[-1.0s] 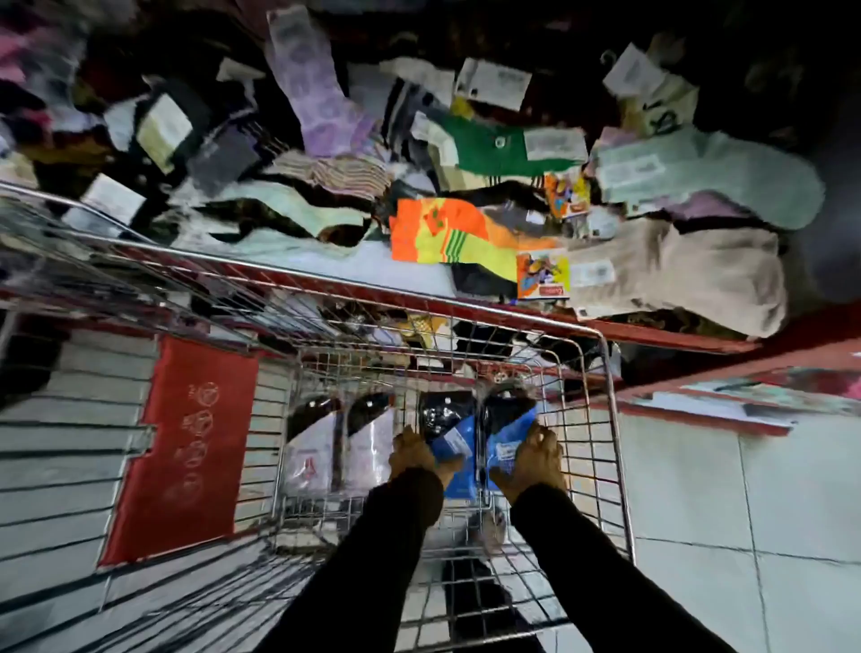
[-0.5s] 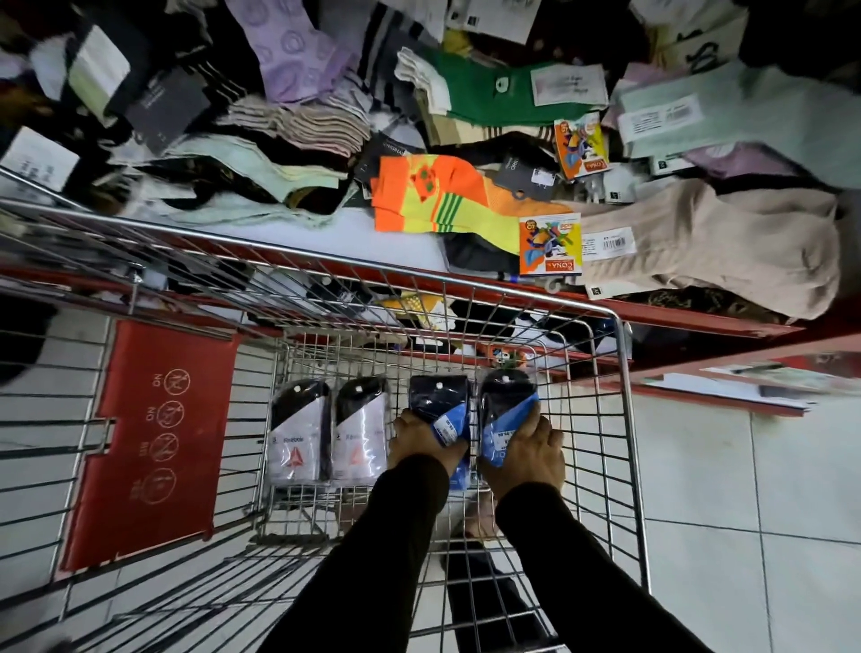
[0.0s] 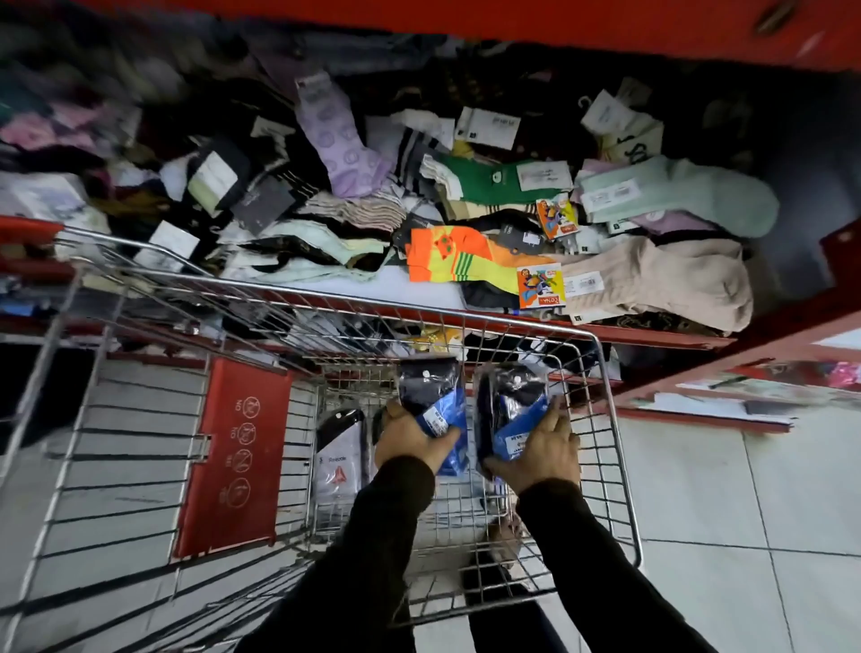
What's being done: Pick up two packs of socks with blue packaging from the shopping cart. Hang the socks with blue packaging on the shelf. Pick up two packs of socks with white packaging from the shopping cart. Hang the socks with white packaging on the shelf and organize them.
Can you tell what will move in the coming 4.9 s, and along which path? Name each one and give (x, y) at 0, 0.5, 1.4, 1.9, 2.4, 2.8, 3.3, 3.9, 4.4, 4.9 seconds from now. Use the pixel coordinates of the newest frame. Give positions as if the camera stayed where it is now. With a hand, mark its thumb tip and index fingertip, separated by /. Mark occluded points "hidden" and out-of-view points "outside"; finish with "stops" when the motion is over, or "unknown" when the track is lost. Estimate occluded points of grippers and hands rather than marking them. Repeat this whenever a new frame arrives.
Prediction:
blue sock pack with tilted price sticker: (433, 408) (344, 299) outside outside outside stops
blue sock pack with level price sticker: (517, 412) (523, 316) outside outside outside stops
white Reebok sock pack: (339, 458) (339, 458) (339, 458) (339, 458) (339, 458) (339, 458) (342, 442) (331, 408) (222, 290) outside
white Reebok sock pack: (378, 438) (378, 438) (378, 438) (378, 438) (378, 438) (378, 438) (391, 435) (401, 411) (361, 300) outside
left hand: (459, 425)/(413, 420) (392, 351)/(294, 279) outside outside (313, 295)/(306, 256) (336, 455)/(314, 442) (366, 454)/(322, 448) (361, 419)/(318, 417) (274, 329)/(184, 286) outside
right hand: (481, 457)/(563, 401) (451, 379)/(587, 317) outside outside (408, 320)/(438, 286) (376, 468)/(430, 429) (364, 458)/(427, 420) (369, 452)/(449, 399) (319, 367)/(433, 282) (128, 12)/outside

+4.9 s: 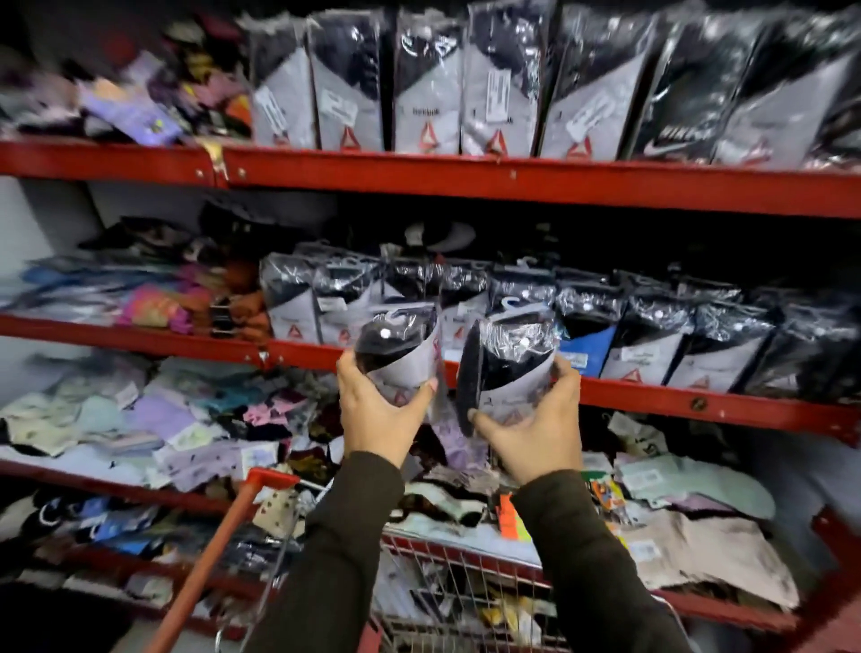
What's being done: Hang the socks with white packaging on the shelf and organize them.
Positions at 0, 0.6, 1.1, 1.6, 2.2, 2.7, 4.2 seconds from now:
white Reebok sock pack: (400, 353) (383, 293) (398, 309) stops
white Reebok sock pack: (511, 368) (458, 298) (457, 311) (455, 310) (455, 312) (463, 313) (463, 313)
left hand: (429, 383)/(359, 343) (412, 320)/(358, 290) (417, 338)/(371, 301) (400, 323)/(416, 262) (409, 332)/(419, 270) (513, 323)/(508, 243) (541, 324)/(543, 255)
right hand: (470, 413)/(540, 356) (426, 334)/(488, 294) (448, 352)/(489, 316) (452, 318)/(454, 264) (454, 318)/(455, 267) (539, 336)/(557, 262) (583, 308)/(577, 253)

